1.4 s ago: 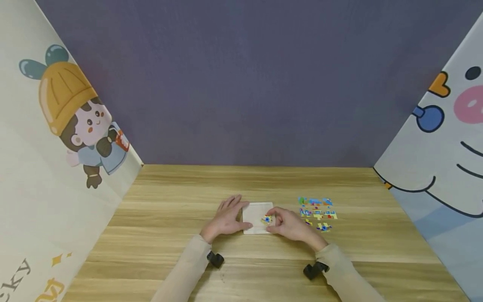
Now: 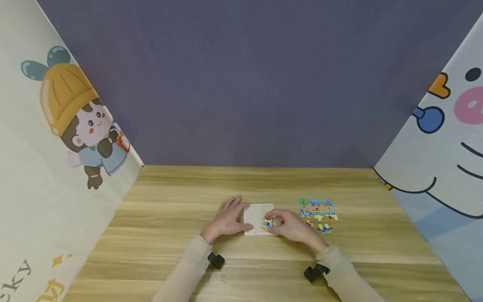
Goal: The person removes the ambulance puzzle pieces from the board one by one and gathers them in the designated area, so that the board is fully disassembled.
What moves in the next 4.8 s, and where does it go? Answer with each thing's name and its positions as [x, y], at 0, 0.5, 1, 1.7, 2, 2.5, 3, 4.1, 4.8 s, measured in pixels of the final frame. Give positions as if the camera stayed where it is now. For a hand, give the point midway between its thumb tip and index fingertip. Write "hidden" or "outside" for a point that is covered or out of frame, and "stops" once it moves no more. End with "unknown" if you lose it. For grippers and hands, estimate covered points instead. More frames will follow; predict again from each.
yellow and blue puzzle piece: [268, 223] [266, 224] [268, 224] [276, 225] [283, 225] [293, 224] [303, 222] [329, 223] [341, 228]
right hand: [268, 226] [267, 225] [270, 224] [280, 221] [286, 220] [296, 219] [305, 217] [331, 215] [341, 222]

